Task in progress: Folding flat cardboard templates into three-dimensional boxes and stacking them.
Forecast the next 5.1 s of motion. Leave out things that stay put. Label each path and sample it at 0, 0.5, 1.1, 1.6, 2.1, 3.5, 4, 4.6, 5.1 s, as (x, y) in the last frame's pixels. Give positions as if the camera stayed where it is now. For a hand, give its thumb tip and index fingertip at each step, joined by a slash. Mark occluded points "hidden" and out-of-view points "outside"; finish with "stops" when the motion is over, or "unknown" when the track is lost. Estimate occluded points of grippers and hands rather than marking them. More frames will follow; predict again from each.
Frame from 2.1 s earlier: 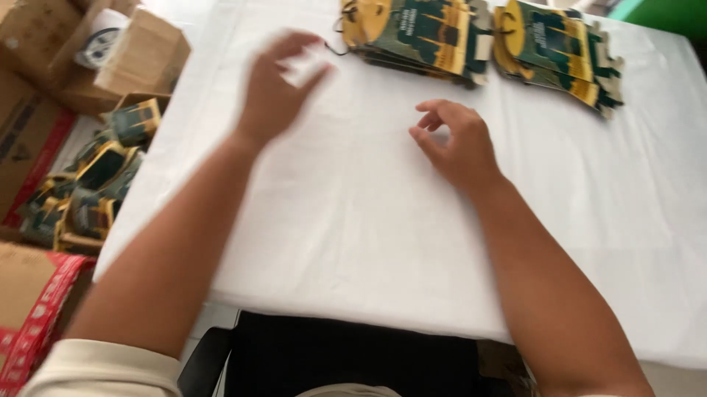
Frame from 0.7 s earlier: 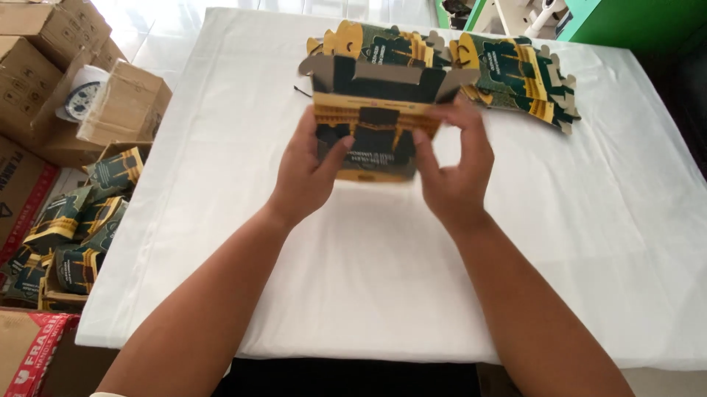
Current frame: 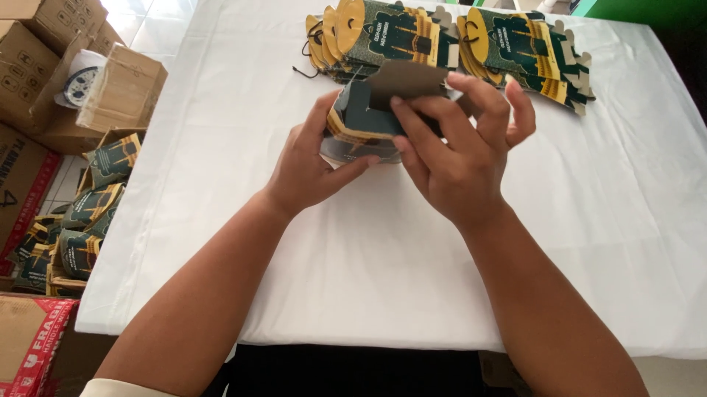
green and yellow cardboard gift box: (381, 116) (381, 120) (369, 116) (393, 109) (392, 113) (373, 116) (393, 123) (363, 124) (366, 128)
left hand: (374, 158)/(350, 96) (352, 134)/(365, 115) (327, 114)/(345, 101) (388, 177)/(397, 132) (369, 148)/(373, 119) (340, 125)/(330, 70) (389, 181)/(381, 121) (385, 178)/(371, 101) (379, 170)/(335, 127)
right hand: (401, 131)/(397, 103) (393, 130)/(382, 120) (417, 125)/(399, 115) (384, 154)/(410, 110) (394, 140)/(396, 124) (415, 131)/(430, 109) (400, 161)/(389, 145) (394, 177)/(388, 164) (393, 163)/(413, 149)

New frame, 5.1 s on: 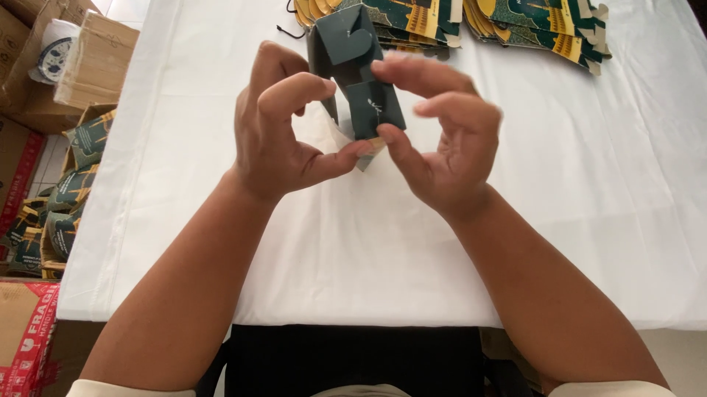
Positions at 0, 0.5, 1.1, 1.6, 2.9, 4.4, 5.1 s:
green and yellow cardboard gift box: (353, 86) (345, 80) (367, 63) (394, 98) (391, 97) (349, 68) (360, 62)
left hand: (372, 139)/(319, 88) (361, 130)/(317, 64) (346, 101)/(327, 74) (357, 119)/(358, 109) (370, 130)/(336, 116) (371, 100)/(355, 87) (323, 71)/(295, 15)
right hand: (387, 130)/(410, 112) (374, 130)/(369, 117) (424, 126)/(436, 52) (379, 111)/(383, 96) (387, 112)/(399, 122) (380, 103)/(385, 72) (390, 100)/(433, 24)

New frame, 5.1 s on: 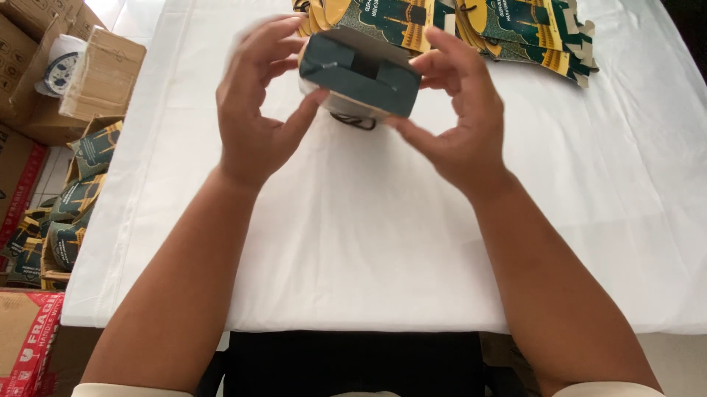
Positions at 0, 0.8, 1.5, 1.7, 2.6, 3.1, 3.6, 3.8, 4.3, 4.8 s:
green and yellow cardboard gift box: (359, 77) (368, 98) (384, 114) (384, 114) (382, 112) (382, 115) (369, 95) (372, 93) (372, 112) (375, 113)
left hand: (324, 86)/(298, 35) (393, 171)/(365, 95) (379, 160)/(368, 134) (380, 162)/(362, 127) (381, 160)/(356, 129) (380, 159)/(360, 130) (386, 146)/(342, 60) (364, 155)/(309, 38) (359, 166)/(343, 94) (363, 163)/(350, 105)
right hand: (387, 112)/(426, 43) (414, 189)/(394, 102) (389, 120)/(408, 86) (393, 111)/(412, 85) (391, 108)/(407, 83) (392, 106)/(403, 89) (359, 143)/(405, 57) (386, 117)/(393, 76) (389, 144)/(401, 73) (389, 149)/(402, 103)

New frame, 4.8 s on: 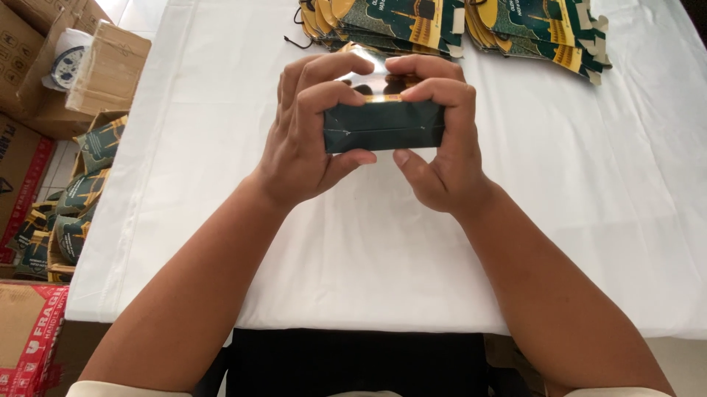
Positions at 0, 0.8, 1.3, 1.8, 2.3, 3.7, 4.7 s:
green and yellow cardboard gift box: (381, 108) (339, 40) (361, 93) (373, 101) (399, 135) (365, 117) (363, 115)
left hand: (368, 159)/(355, 99) (337, 79)/(302, 67) (377, 112)/(298, 15) (390, 150)/(352, 58) (394, 171)/(384, 84) (354, 116)/(342, 84) (350, 97)/(343, 86)
right hand: (394, 145)/(408, 98) (381, 107)/(374, 105) (393, 96)/(412, 47) (521, 57)/(475, 45) (438, 134)/(446, 99) (401, 105)/(410, 73) (398, 98)/(405, 86)

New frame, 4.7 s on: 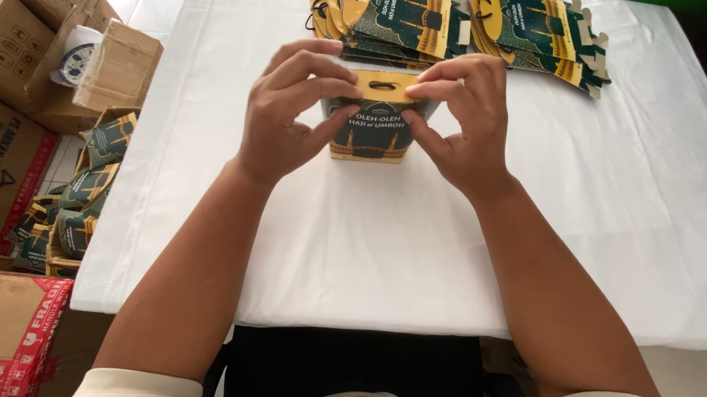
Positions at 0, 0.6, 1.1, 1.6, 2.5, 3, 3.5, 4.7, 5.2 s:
green and yellow cardboard gift box: (373, 117) (378, 115) (384, 115) (320, 72) outside hidden hidden hidden hidden
green and yellow cardboard gift box: (407, 20) (407, 20) (407, 20) (407, 20) (407, 20) (407, 20) outside (369, 98) (382, 102)
left hand: (359, 100)/(354, 89) (365, 94)/(382, 73) (365, 94)/(379, 77) (309, 116)/(282, 71) (209, 63)/(195, 43) (373, 138)/(369, 116) (375, 127)/(367, 117) (391, 159)/(328, 54) (391, 142)/(361, 79)
right hand: (406, 103)/(413, 92) (403, 97)/(394, 68) (415, 98)/(429, 78) (403, 130)/(440, 46) (380, 141)/(384, 109) (423, 67)/(427, 36) (462, 14)/(447, 11) (395, 124)/(408, 56) (404, 115)/(397, 83)

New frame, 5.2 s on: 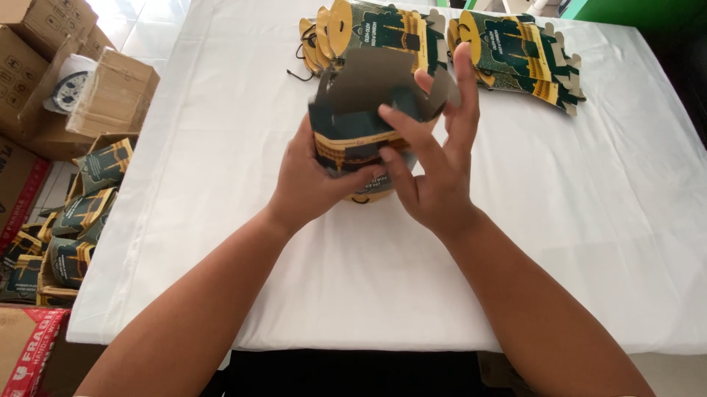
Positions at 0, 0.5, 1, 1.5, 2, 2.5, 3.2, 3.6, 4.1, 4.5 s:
green and yellow cardboard gift box: (370, 130) (370, 137) (370, 140) (359, 127) (383, 127) (383, 127) (371, 126) (379, 120) (397, 123) (374, 123)
left hand: (380, 166)/(350, 108) (338, 152)/(347, 122) (325, 135)/(346, 124) (344, 159)/(364, 121) (377, 175)/(360, 122) (364, 174)/(364, 157) (351, 158)/(295, 67) (354, 153)/(340, 95) (379, 176)/(371, 141) (363, 178)/(358, 161)
right hand: (391, 142)/(383, 112) (389, 148)/(390, 118) (422, 131)/(400, 119) (368, 181)/(394, 151) (392, 158)/(394, 142) (384, 162)/(382, 155) (379, 162)/(421, 142) (432, 116)/(426, 96) (379, 179)/(379, 156) (373, 181)/(379, 166)

